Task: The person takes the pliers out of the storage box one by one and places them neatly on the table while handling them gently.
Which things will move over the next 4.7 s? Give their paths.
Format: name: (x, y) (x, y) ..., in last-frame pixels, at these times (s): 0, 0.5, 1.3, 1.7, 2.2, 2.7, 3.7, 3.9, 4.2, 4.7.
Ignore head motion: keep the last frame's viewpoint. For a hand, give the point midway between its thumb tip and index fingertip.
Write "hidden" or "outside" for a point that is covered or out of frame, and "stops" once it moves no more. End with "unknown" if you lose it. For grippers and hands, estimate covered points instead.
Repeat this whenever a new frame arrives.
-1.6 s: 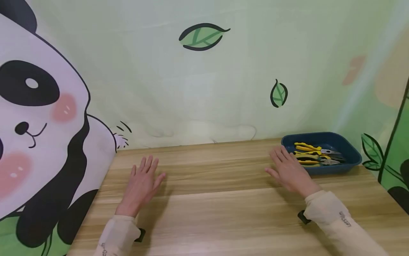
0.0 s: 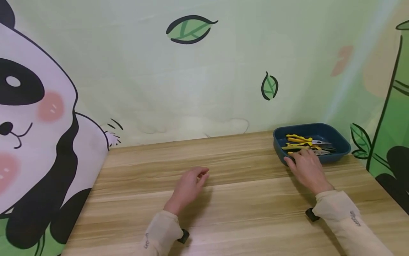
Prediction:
dark blue storage box: (312, 143) (311, 144) (296, 151) (287, 156) (278, 162) (270, 166) (266, 169) (266, 168) (263, 170) (258, 173)
left hand: (206, 169) (220, 170) (233, 171) (234, 172) (238, 172) (234, 173) (230, 176) (229, 177) (227, 177) (222, 178)
right hand: (280, 155) (280, 157) (267, 166) (259, 172) (250, 179) (243, 184) (242, 187) (243, 187) (250, 185) (267, 179)

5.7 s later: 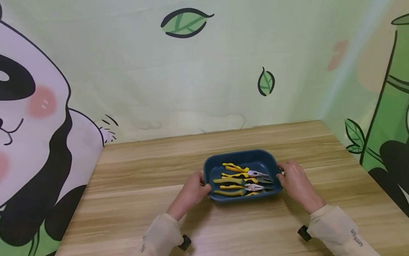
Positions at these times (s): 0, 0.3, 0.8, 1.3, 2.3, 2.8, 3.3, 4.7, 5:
dark blue storage box: (243, 176) (241, 178) (237, 181) (232, 186) (228, 197) (228, 203) (227, 207) stops
green and yellow handled pliers: (243, 187) (243, 187) (243, 187) (243, 187) (243, 187) (243, 187) (243, 187) (231, 209) (231, 210)
left hand: (205, 181) (202, 183) (198, 186) (192, 190) (186, 200) (185, 204) (186, 204) (211, 213) (213, 212)
right hand: (269, 168) (266, 168) (261, 169) (255, 174) (255, 187) (256, 194) stops

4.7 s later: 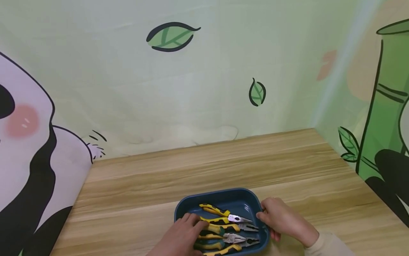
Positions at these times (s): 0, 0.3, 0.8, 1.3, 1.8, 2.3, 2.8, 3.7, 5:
green and yellow handled pliers: (221, 238) (223, 237) (216, 236) (215, 237) (213, 233) (214, 236) (213, 240) (215, 251) (218, 245)
left hand: (206, 231) (208, 230) (208, 231) (208, 232) (208, 233) (209, 233) (210, 234) (212, 244) (219, 236)

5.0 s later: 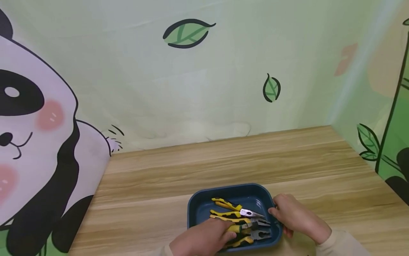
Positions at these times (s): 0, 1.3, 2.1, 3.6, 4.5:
green and yellow handled pliers: (240, 229) (228, 193) (222, 188) (195, 179) (176, 176)
left hand: (232, 229) (221, 190) (215, 187) (191, 178) (174, 175)

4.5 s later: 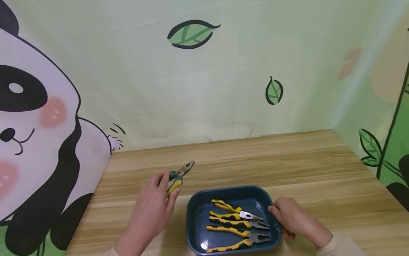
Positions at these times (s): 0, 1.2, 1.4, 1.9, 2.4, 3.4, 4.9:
green and yellow handled pliers: (177, 176) (152, 177) (148, 178) (138, 178) (128, 180) (112, 182) (120, 179)
left hand: (175, 176) (152, 176) (149, 177) (139, 178) (129, 180) (114, 183) (124, 181)

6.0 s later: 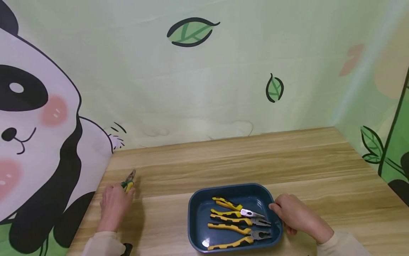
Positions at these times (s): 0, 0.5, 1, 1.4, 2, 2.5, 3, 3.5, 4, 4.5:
left hand: (132, 186) (134, 188) (135, 190) (136, 190) (136, 191) stops

